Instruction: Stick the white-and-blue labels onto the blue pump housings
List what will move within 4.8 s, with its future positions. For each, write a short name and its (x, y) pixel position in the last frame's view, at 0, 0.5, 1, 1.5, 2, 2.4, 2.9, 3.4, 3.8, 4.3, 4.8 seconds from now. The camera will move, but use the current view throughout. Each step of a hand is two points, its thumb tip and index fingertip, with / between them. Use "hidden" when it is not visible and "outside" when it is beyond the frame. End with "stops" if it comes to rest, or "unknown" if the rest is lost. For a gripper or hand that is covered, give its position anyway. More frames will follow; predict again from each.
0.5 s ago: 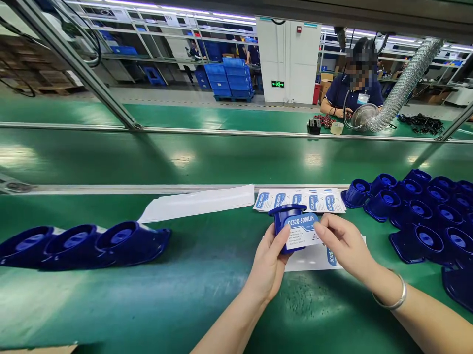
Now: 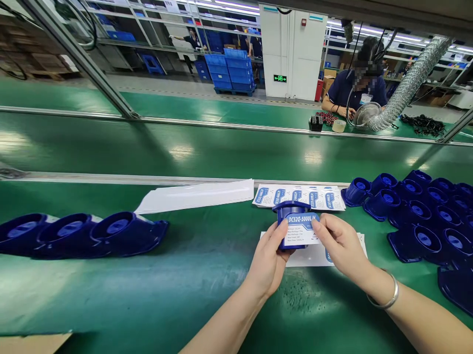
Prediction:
blue pump housing: (293, 225) (291, 225) (291, 229) (306, 241) (311, 240) (311, 237) (311, 237) (307, 234) (301, 239) (301, 240) (302, 235)
white-and-blue label: (302, 229) (298, 230) (293, 235) (304, 246) (308, 243) (308, 239) (308, 240) (304, 236) (298, 242) (298, 245) (299, 239)
left hand: (286, 219)/(295, 219) (283, 221)/(293, 220) (282, 225)/(293, 221) (298, 226)/(322, 239) (303, 226)/(315, 228) (314, 244)/(309, 222) (313, 242)/(309, 216) (322, 248)/(307, 222) (293, 221)/(300, 220) (302, 228)/(301, 222) (318, 247)/(303, 221)
right hand: (314, 223)/(327, 243) (310, 225)/(322, 242) (303, 229)/(316, 238) (323, 215)/(306, 208) (320, 215)/(318, 203) (319, 212)/(320, 201) (319, 216)/(320, 199) (319, 216)/(316, 201) (314, 229)/(311, 203) (312, 246)/(304, 216) (318, 234)/(308, 211)

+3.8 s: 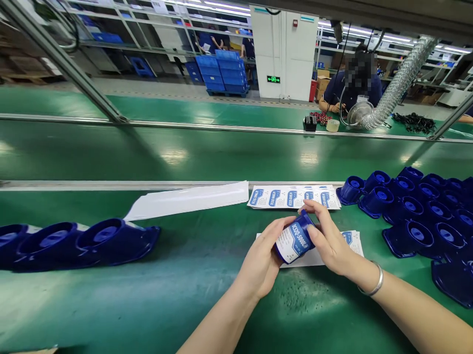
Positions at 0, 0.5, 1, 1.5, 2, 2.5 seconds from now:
white-and-blue label: (293, 242) (292, 246) (294, 239) (294, 256) (293, 248) (299, 248)
left hand: (287, 222)/(295, 220) (296, 228)/(296, 222) (313, 246)/(298, 221) (298, 229)/(300, 228) (306, 245)/(303, 227) (317, 258)/(304, 229)
right hand: (308, 228)/(305, 202) (306, 246)/(298, 216) (313, 233)/(302, 210) (306, 246)/(293, 224) (311, 238)/(297, 223) (304, 231)/(296, 220)

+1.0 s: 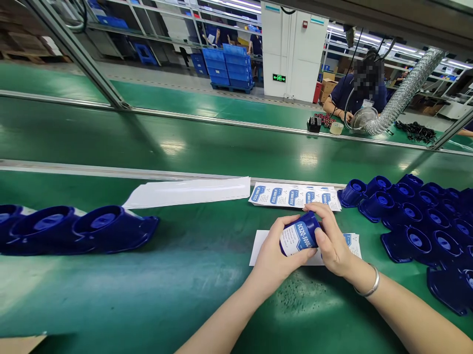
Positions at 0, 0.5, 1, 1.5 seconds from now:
blue pump housing: (300, 234) (300, 246) (301, 242) (304, 242)
white-and-blue label: (296, 238) (297, 254) (295, 246) (301, 247)
left hand: (315, 246)/(301, 220) (302, 228)/(303, 227) (309, 245)/(306, 226) (317, 259)/(306, 229)
right hand: (316, 232)/(306, 210) (309, 245)/(297, 223) (315, 237)/(301, 222) (307, 230)/(299, 219)

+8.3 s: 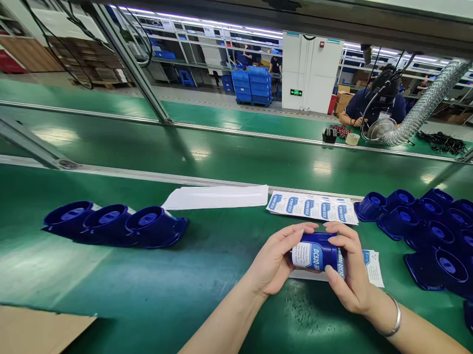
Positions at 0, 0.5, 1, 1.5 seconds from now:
blue pump housing: (316, 253) (314, 249) (315, 251) (270, 229)
white-and-blue label: (307, 256) (304, 249) (303, 250) (271, 219)
left hand: (303, 228)/(313, 231) (319, 250)/(309, 218) (292, 222)/(307, 218) (275, 235)/(258, 209)
right hand: (330, 268)/(330, 242) (321, 276)/(328, 257) (321, 273)/(329, 250) (332, 238)/(325, 225)

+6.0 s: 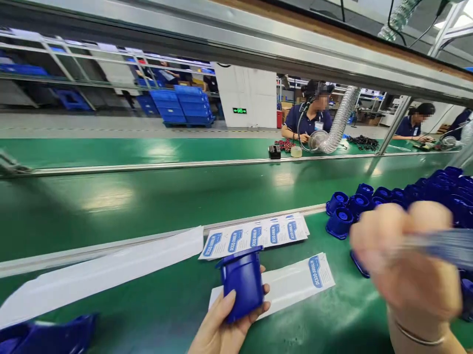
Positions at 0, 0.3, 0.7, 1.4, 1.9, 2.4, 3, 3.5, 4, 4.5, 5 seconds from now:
blue pump housing: (242, 283) (234, 282) (235, 283) (243, 277) (237, 279) (235, 278) (229, 276) (232, 279) (236, 282) (241, 285) (237, 285)
white-and-blue label: (440, 248) (252, 305) (282, 250) (285, 258) (258, 293) (248, 315) (248, 308) outside (313, 268) (344, 282) (276, 277)
left hand: (237, 287)/(243, 265) (228, 286)/(239, 275) (229, 284)/(242, 274) (246, 294)/(248, 266) (238, 284)/(242, 260) (238, 282)/(238, 261) (234, 289)/(231, 266) unknown
right hand: (357, 259)/(360, 259) (265, 321)/(277, 294) (287, 246)/(294, 239) (290, 261)/(297, 242) (259, 299)/(273, 278) (243, 328)/(258, 293) (257, 347)/(254, 293) (400, 199)/(375, 234) (314, 259)/(317, 244) (351, 267)/(351, 254) (271, 285)/(281, 264)

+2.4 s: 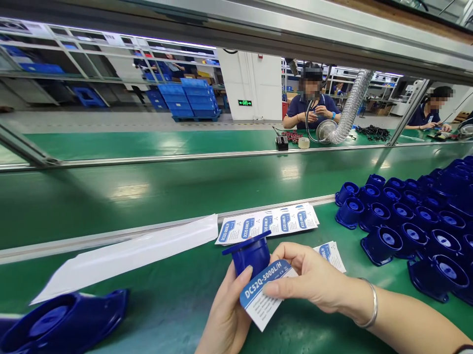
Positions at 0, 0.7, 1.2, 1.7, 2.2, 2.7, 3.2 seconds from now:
white-and-blue label: (266, 292) (265, 286) outside (330, 250) (365, 263) (291, 258) (279, 260)
right hand: (263, 302)/(273, 273) (276, 320)/(269, 273) (426, 181)/(393, 219) (333, 240)/(331, 229) (374, 248)/(370, 237) (288, 264)/(295, 247) (276, 263)/(289, 254)

